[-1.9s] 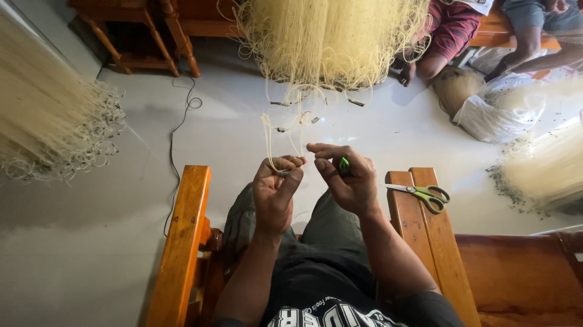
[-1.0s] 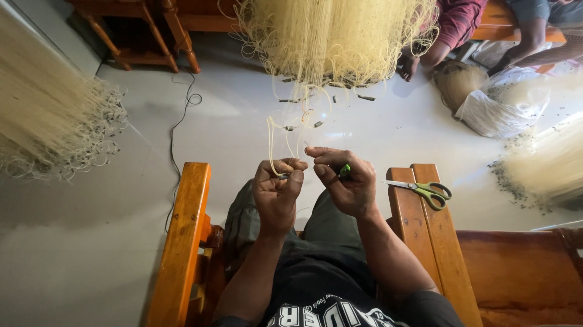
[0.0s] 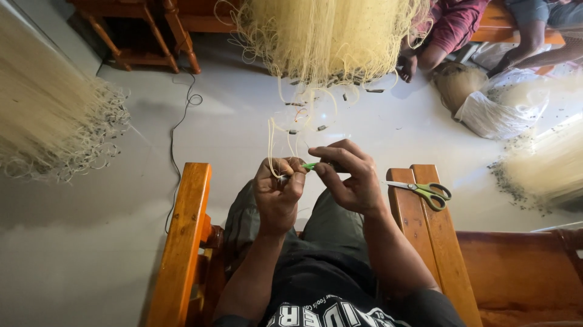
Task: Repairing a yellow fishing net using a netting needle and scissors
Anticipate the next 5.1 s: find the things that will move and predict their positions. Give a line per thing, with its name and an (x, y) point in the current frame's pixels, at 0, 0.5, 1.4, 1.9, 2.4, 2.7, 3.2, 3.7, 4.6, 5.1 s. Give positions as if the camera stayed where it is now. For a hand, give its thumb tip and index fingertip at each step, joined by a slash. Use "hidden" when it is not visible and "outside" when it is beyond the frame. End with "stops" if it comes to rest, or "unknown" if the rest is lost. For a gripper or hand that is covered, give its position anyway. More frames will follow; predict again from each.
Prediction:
green netting needle: (312, 166) (307, 166) (314, 224) (319, 172) (317, 168) (330, 165) (402, 213) (331, 180) (340, 178) (356, 188)
left hand: (305, 173)/(291, 175) (318, 178)/(304, 175) (304, 164)/(291, 169) (308, 167)/(294, 172) (311, 170)/(298, 172) (315, 170)/(301, 173) (304, 166)/(294, 167) (307, 167)/(295, 170) (296, 166)/(284, 168) (297, 165)/(285, 168)
right hand: (318, 163)/(311, 150) (316, 165)/(310, 161) (322, 225)/(314, 217) (329, 177)/(322, 169) (328, 168)/(320, 161) (335, 177)/(324, 150) (425, 217)/(405, 218) (315, 181)/(310, 197) (309, 181)/(311, 181) (327, 188)/(324, 188)

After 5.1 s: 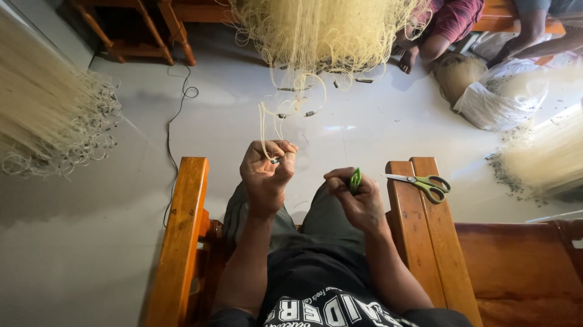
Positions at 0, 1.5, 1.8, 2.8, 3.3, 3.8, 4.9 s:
green netting needle: (355, 180) (333, 302) (343, 144) (396, 202) (384, 163) (331, 193) (331, 180)
yellow fishing net with weighted edge cord: (293, 89) (303, 88) (294, 90) (308, 82) (301, 88) (302, 90) (254, 77)
left hand: (295, 157)/(282, 160) (286, 159)/(278, 163) (269, 146)/(263, 157) (298, 142)/(293, 148) (279, 141)/(277, 147) (310, 143)/(285, 160) (202, 125)/(185, 140)
right hand: (326, 181)/(323, 181) (349, 284)/(334, 283) (326, 152)/(324, 147) (374, 207)/(359, 198) (373, 174)/(370, 160) (307, 187)/(298, 187) (322, 187)/(319, 181)

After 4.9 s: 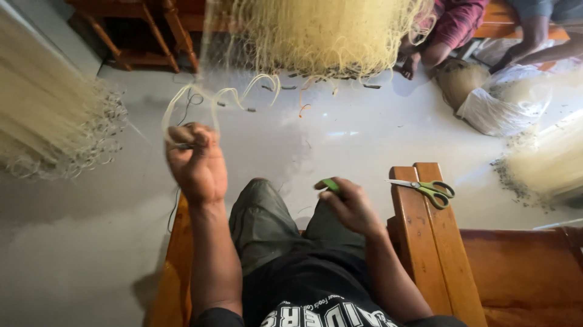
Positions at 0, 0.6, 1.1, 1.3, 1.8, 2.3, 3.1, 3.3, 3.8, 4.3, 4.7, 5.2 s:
green netting needle: (331, 185) (431, 193) (363, 187) (349, 198) (335, 159) (406, 202) (332, 198) (322, 212) (334, 187) (308, 225) (340, 184) (306, 283)
yellow fishing net with weighted edge cord: (255, 86) (286, 88) (291, 91) (294, 92) (324, 101) (331, 100) (307, 95) (306, 95) (311, 96) (311, 98) (295, 94) (294, 96)
left hand: (205, 132)/(188, 147) (261, 145)/(258, 150) (283, 167)/(279, 164) (298, 159)/(281, 155) (335, 194)/(320, 168) (345, 193)/(329, 163) (320, 172)/(297, 155) (323, 179)/(297, 161) (318, 169)/(303, 166) (303, 161)/(299, 159) (279, 150)/(273, 147) (276, 150)/(272, 149)
right hand: (322, 193)/(319, 187) (447, 189)/(434, 187) (386, 183)/(347, 177) (359, 183)/(331, 180) (343, 168)/(350, 149) (412, 213)/(399, 188) (341, 201)/(327, 193) (325, 199)/(316, 193) (335, 194)/(340, 175) (307, 230)/(305, 221) (330, 204)/(334, 183) (300, 264)/(278, 249)

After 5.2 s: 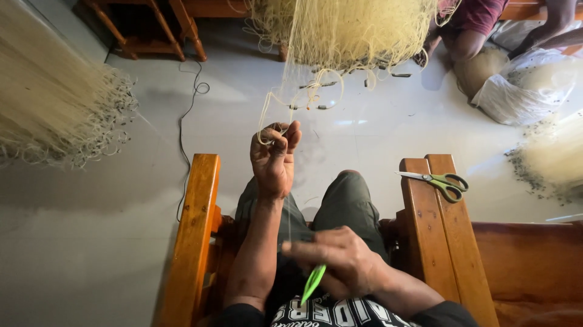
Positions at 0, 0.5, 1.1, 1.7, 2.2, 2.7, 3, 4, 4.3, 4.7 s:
green netting needle: (315, 279) (298, 264) (321, 285) (359, 299) (411, 136) (333, 139) (326, 141) (317, 193) (313, 198) (308, 202)
yellow fishing net with weighted edge cord: (303, 84) (294, 78) (297, 77) (314, 83) (313, 77) (316, 77) (320, 75) (280, 69) (278, 71) (281, 76)
left hand: (284, 141)/(280, 139) (271, 137)/(267, 130) (272, 136)/(273, 134) (337, 155)/(332, 145) (309, 144)/(304, 143) (304, 150)/(301, 147) (318, 153)/(310, 147) (257, 112)/(251, 113) (250, 121)/(246, 119) (255, 131)/(252, 126)
right hand: (309, 260)/(286, 244) (307, 266)/(293, 254) (323, 278)/(305, 273) (351, 286)/(323, 291) (405, 151)/(392, 133) (340, 134)/(339, 129) (327, 152)/(337, 113) (307, 199)/(309, 215) (302, 209)/(306, 220) (303, 213)/(309, 225)

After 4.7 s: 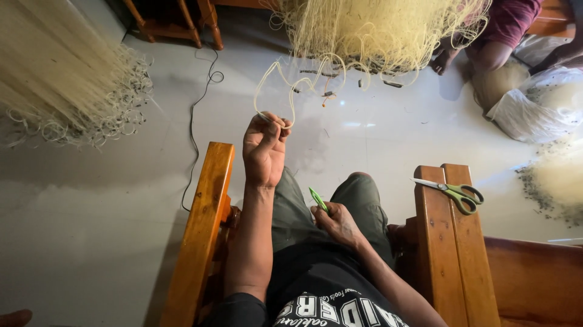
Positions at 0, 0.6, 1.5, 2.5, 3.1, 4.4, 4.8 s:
green netting needle: (320, 201) (343, 194) (333, 131) (469, 144) (332, 222) (330, 201) (325, 149)
yellow fishing net with weighted edge cord: (308, 71) (303, 74) (320, 71) (327, 70) (286, 68) (313, 72) (317, 75)
left hand: (276, 125)/(273, 119) (263, 133)/(256, 128) (287, 139)/(285, 132) (288, 123)/(286, 126) (233, 123)/(226, 126) (263, 150)/(270, 134) (265, 157)/(281, 144)
right hand: (314, 212)/(318, 224) (337, 204)/(337, 214) (345, 133)/(346, 125) (432, 156)/(422, 138) (333, 224)/(320, 220) (340, 221)/(329, 208) (332, 157)/(332, 144)

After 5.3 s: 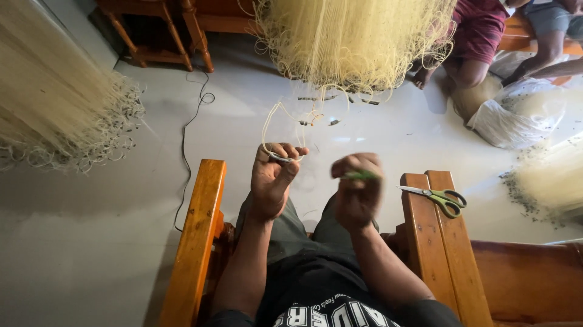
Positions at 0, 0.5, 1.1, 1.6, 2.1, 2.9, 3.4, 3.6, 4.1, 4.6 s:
green netting needle: (361, 175) (368, 172) (309, 211) (285, 232) (298, 221) (342, 262) (315, 148) (310, 139) (295, 151) (443, 163)
yellow fishing net with weighted edge cord: (312, 96) (289, 93) (293, 94) (305, 95) (307, 94) (281, 91) (299, 94) (301, 92) (320, 87) (289, 84)
left hand: (293, 164)/(282, 160) (263, 154)/(252, 150) (268, 153)/(257, 150) (286, 160)/(274, 156) (282, 151)/(280, 143) (261, 152)/(245, 143) (256, 137)/(263, 150) (261, 137)/(269, 150) (295, 132)/(299, 139) (263, 127)/(265, 136)
right hand: (355, 184)/(350, 160) (360, 186)/(355, 175) (304, 220)/(308, 229) (286, 241)/(295, 245) (301, 231)/(311, 235) (339, 261)/(332, 257) (329, 149)/(328, 133) (323, 140)/(324, 129) (296, 153)/(303, 128) (422, 171)/(402, 177)

